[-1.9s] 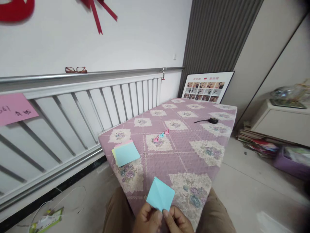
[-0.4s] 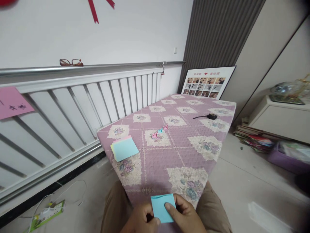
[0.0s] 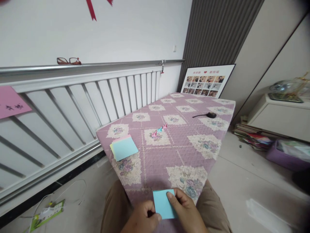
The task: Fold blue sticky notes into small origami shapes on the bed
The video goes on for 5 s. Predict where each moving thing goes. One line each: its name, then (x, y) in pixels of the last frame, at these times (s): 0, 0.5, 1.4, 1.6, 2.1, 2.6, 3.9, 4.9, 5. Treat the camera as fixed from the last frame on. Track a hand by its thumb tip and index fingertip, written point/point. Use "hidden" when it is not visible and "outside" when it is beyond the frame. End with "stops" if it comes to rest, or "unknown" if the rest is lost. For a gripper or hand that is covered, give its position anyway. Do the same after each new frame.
folded blue paper: (164, 204) (162, 195) (160, 195) (161, 194) (163, 195) stops
left hand: (158, 217)/(158, 219) (152, 212)/(156, 208) (164, 218)/(162, 198) (161, 214)/(160, 196) (159, 218)/(164, 198) (159, 219)/(164, 199) (156, 190)/(157, 193) (157, 194)/(156, 195) (158, 194)/(157, 195)
right hand: (167, 192)/(168, 201) (163, 185)/(165, 190) (162, 193)/(159, 191) (163, 195)/(160, 189) (168, 186)/(167, 176) (166, 189)/(164, 182) (171, 196)/(171, 200) (171, 201)/(170, 204) (171, 201)/(170, 205)

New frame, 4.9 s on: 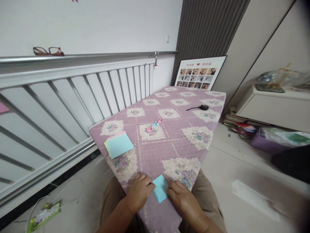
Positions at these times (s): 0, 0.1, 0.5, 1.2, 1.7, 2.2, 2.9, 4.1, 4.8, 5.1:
left hand: (154, 187)/(153, 188) (154, 188)/(153, 188) (154, 189)/(155, 187) (157, 192)/(158, 188) (148, 189)/(153, 183) (154, 193)/(159, 186) (158, 209)/(164, 195) (157, 208)/(163, 195) (157, 207)/(161, 193) (157, 207)/(161, 188)
right hand: (167, 193)/(166, 196) (167, 193)/(166, 196) (167, 193)/(166, 196) (168, 195)/(161, 189) (165, 197)/(157, 191) (163, 196)/(157, 190) (168, 189)/(167, 179) (166, 183)/(164, 180) (166, 189)/(166, 194) (167, 192)/(165, 192)

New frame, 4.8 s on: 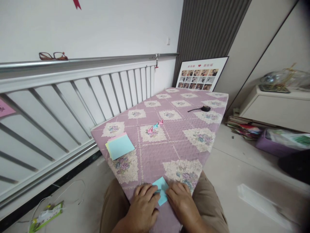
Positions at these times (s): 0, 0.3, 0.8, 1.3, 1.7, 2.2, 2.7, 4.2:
left hand: (157, 210)/(162, 196) (157, 209)/(162, 191) (159, 211)/(163, 196) (158, 211)/(163, 197) (158, 210)/(163, 197) (156, 209)/(163, 197) (155, 210)/(162, 197) (153, 187)/(154, 186)
right hand: (166, 192)/(167, 197) (167, 194)/(165, 195) (168, 197)/(165, 194) (172, 191)/(171, 187) (165, 187)/(167, 170) (179, 189)/(179, 174) (167, 191)/(166, 193) (166, 190)/(163, 192)

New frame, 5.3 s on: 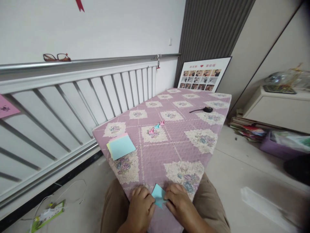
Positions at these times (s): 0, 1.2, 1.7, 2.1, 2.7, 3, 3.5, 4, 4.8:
left hand: (152, 202)/(154, 204) (150, 196)/(150, 200) (149, 195)/(149, 200) (149, 195)/(150, 198) (151, 196)/(153, 195) (159, 199)/(162, 198) (157, 198)/(161, 198) (151, 198)/(159, 196) (143, 199)/(147, 198)
right hand: (166, 200)/(165, 201) (160, 196)/(163, 196) (163, 192)/(167, 196) (163, 192)/(167, 196) (163, 191)/(167, 196) (164, 191)/(167, 193) (170, 192)/(167, 192) (162, 203)/(156, 199) (162, 201)/(156, 199)

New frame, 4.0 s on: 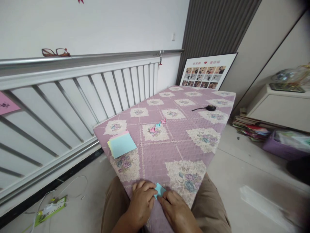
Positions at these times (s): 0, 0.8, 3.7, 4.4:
left hand: (151, 197)/(160, 195) (144, 198)/(148, 197) (149, 203)/(155, 197) (153, 195)/(154, 195)

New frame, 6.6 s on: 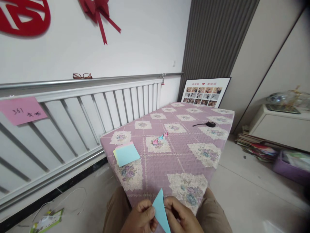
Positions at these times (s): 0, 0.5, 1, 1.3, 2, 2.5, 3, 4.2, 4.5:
folded blue paper: (160, 210) (160, 214) (161, 220) (167, 226) (161, 216) (159, 218) (157, 210) (157, 202) (157, 203)
left hand: (153, 208)/(153, 216) (154, 208)/(157, 219) (156, 217)/(161, 203) (162, 227)/(162, 217) (160, 219)/(159, 219) outside (161, 221)/(166, 224) (159, 212)/(157, 204) (158, 210)/(156, 199)
right hand: (163, 208)/(160, 213) (163, 223)/(156, 223) (166, 229)/(167, 231) (166, 227)/(170, 232) (167, 214)/(162, 224) (163, 212)/(164, 223) (162, 205)/(165, 217) (163, 207)/(164, 208) (161, 201)/(163, 207)

